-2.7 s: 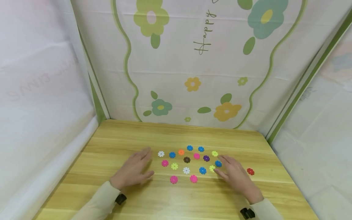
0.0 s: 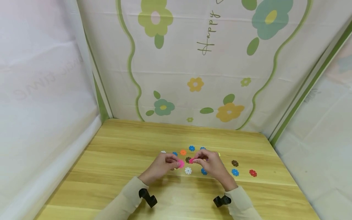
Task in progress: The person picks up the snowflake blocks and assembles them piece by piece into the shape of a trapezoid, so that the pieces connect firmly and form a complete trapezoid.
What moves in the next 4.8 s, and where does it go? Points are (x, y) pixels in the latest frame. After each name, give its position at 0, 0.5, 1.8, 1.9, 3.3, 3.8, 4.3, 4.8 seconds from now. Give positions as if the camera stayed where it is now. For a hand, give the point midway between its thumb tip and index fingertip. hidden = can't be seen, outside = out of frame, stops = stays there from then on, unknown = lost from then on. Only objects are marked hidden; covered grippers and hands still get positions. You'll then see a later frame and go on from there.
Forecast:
pink snowflake block: (181, 164) (182, 163) (182, 162) (182, 162) (172, 161) (173, 162) (176, 162) (177, 162)
pink snowflake block: (191, 161) (189, 161) (187, 160) (187, 161) (175, 160) (176, 161) (180, 161) (183, 161)
white snowflake block: (188, 170) (188, 170) (188, 170) (188, 170) (188, 171) (189, 170) (192, 158) (189, 160)
left hand: (181, 165) (182, 163) (182, 162) (181, 162) (172, 163) (173, 163) (176, 164) (176, 164)
right hand: (194, 162) (191, 163) (189, 162) (188, 162) (187, 174) (188, 171) (194, 158) (191, 160)

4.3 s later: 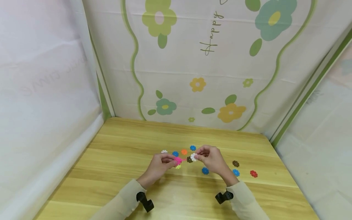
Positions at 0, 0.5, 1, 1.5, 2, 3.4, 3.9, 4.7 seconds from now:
pink snowflake block: (178, 161) (179, 161) (180, 162) (178, 163) (166, 157) (163, 157) (167, 158) (172, 161)
pink snowflake block: (181, 160) (184, 160) (185, 161) (184, 161) (171, 156) (168, 155) (171, 157) (177, 160)
white snowflake block: (194, 157) (190, 159) (190, 159) (188, 158) (176, 153) (172, 153) (177, 154) (183, 158)
pink snowflake block: hidden hidden hidden hidden (168, 163) (176, 157) (188, 153) (189, 156)
left hand: (177, 163) (178, 163) (179, 164) (178, 165) (165, 159) (162, 159) (165, 160) (171, 162)
right hand: (195, 158) (193, 160) (192, 160) (190, 160) (181, 159) (176, 160) (189, 155) (190, 158)

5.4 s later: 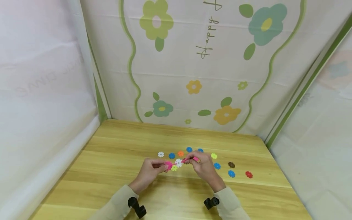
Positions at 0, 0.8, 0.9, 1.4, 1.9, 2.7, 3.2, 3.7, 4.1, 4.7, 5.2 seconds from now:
pink snowflake block: (168, 166) (168, 173) (169, 173) (162, 182) (154, 178) (160, 173) (164, 172) (166, 173) (166, 177) (167, 180) (158, 180)
pink snowflake block: (173, 164) (173, 169) (174, 170) (167, 178) (158, 174) (163, 171) (167, 170) (169, 172) (170, 173) (169, 175) (160, 174)
white snowflake block: (179, 163) (178, 166) (178, 167) (172, 175) (162, 170) (168, 163) (172, 162) (173, 166) (173, 169) (172, 170) (162, 168)
pink snowflake block: (185, 161) (183, 163) (183, 163) (177, 168) (165, 164) (172, 160) (176, 160) (177, 161) (177, 162) (174, 164) (164, 163)
yellow snowflake block: (174, 168) (174, 168) (174, 168) (174, 168) (174, 168) (181, 155) (181, 156) (179, 157) (179, 158) (176, 159) (166, 157)
left hand: (168, 166) (168, 168) (168, 166) (177, 172) (166, 166) (173, 164) (178, 163) (179, 163) (179, 163) (175, 162) (164, 160)
right hand: (185, 162) (184, 164) (183, 165) (177, 171) (171, 167) (181, 156) (183, 157) (180, 159) (180, 159) (176, 160) (171, 151)

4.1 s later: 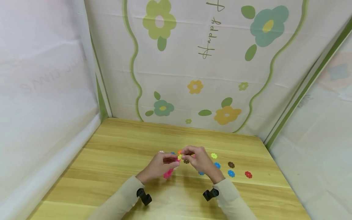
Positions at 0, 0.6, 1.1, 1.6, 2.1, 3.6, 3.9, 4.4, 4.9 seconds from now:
pink snowflake block: (167, 175) (167, 179) (159, 179) (156, 179) (160, 179) (172, 188) (172, 192) (167, 188) (169, 182)
pink snowflake block: (171, 172) (170, 174) (161, 173) (158, 173) (162, 173) (173, 181) (173, 186) (167, 183) (169, 177)
white snowflake block: (174, 168) (173, 169) (163, 167) (159, 167) (162, 166) (174, 175) (173, 179) (168, 176) (168, 171)
pink snowflake block: (178, 161) (175, 163) (165, 162) (161, 161) (164, 161) (175, 169) (174, 173) (168, 170) (167, 166)
yellow snowflake block: (180, 157) (177, 158) (167, 156) (163, 156) (165, 155) (177, 163) (175, 168) (169, 166) (167, 162)
white snowflake block: (161, 152) (161, 152) (161, 152) (162, 152) (171, 152) (180, 158) (178, 162) (172, 159) (168, 156)
left hand: (179, 162) (176, 161) (165, 159) (161, 159) (164, 157) (176, 162) (178, 164) (173, 162) (169, 158)
right hand: (181, 158) (177, 159) (172, 151) (162, 154) (171, 153) (180, 161) (177, 163) (175, 158) (172, 156)

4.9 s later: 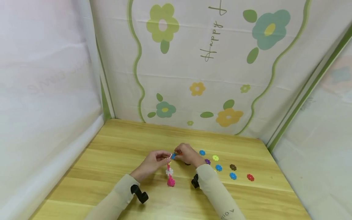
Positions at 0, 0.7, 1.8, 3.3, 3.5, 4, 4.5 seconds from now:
pink snowflake block: (171, 182) (174, 181) (177, 183) (183, 185) (183, 185) (184, 187) (187, 189)
pink snowflake block: (171, 177) (174, 175) (176, 178) (181, 180) (181, 180) (182, 182) (185, 184)
white snowflake block: (169, 172) (173, 170) (176, 172) (179, 175) (178, 175) (179, 176) (182, 178)
pink snowflake block: (168, 167) (172, 165) (175, 167) (175, 170) (175, 170) (177, 171) (180, 173)
yellow snowflake block: (169, 163) (172, 162) (176, 163) (173, 165) (173, 165) (174, 165) (178, 166)
white snowflake block: (170, 156) (173, 154) (178, 158) (174, 159) (174, 159) (175, 160) (179, 161)
blue snowflake block: (173, 156) (179, 150) (180, 153) (176, 155) (175, 154) (177, 155) (181, 156)
left hand: (171, 159) (173, 158) (179, 160) (174, 156) (174, 156) (176, 157) (180, 158)
right hand: (174, 157) (179, 151) (179, 153) (181, 156) (182, 155) (187, 150) (186, 149)

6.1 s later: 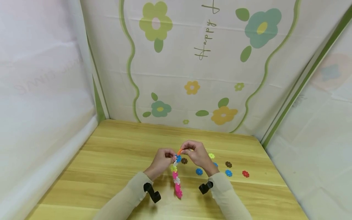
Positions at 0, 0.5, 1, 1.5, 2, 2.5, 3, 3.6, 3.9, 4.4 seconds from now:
pink snowflake block: (179, 194) (176, 195) (178, 191) (178, 191) (178, 192) (179, 193) (179, 193) (178, 195) (179, 199) (186, 198)
yellow snowflake block: (174, 168) (173, 168) (172, 166) (171, 166) (172, 167) (172, 167) (171, 167) (169, 171) (171, 174) (173, 176)
brown snowflake block: (184, 161) (184, 161) (184, 161) (185, 159) (186, 147) (180, 144) (178, 146) (176, 149) (175, 151) (177, 152)
right hand: (180, 152) (180, 153) (183, 159) (185, 161) (185, 148) (180, 144) (179, 147) (177, 149) (175, 150) (181, 152)

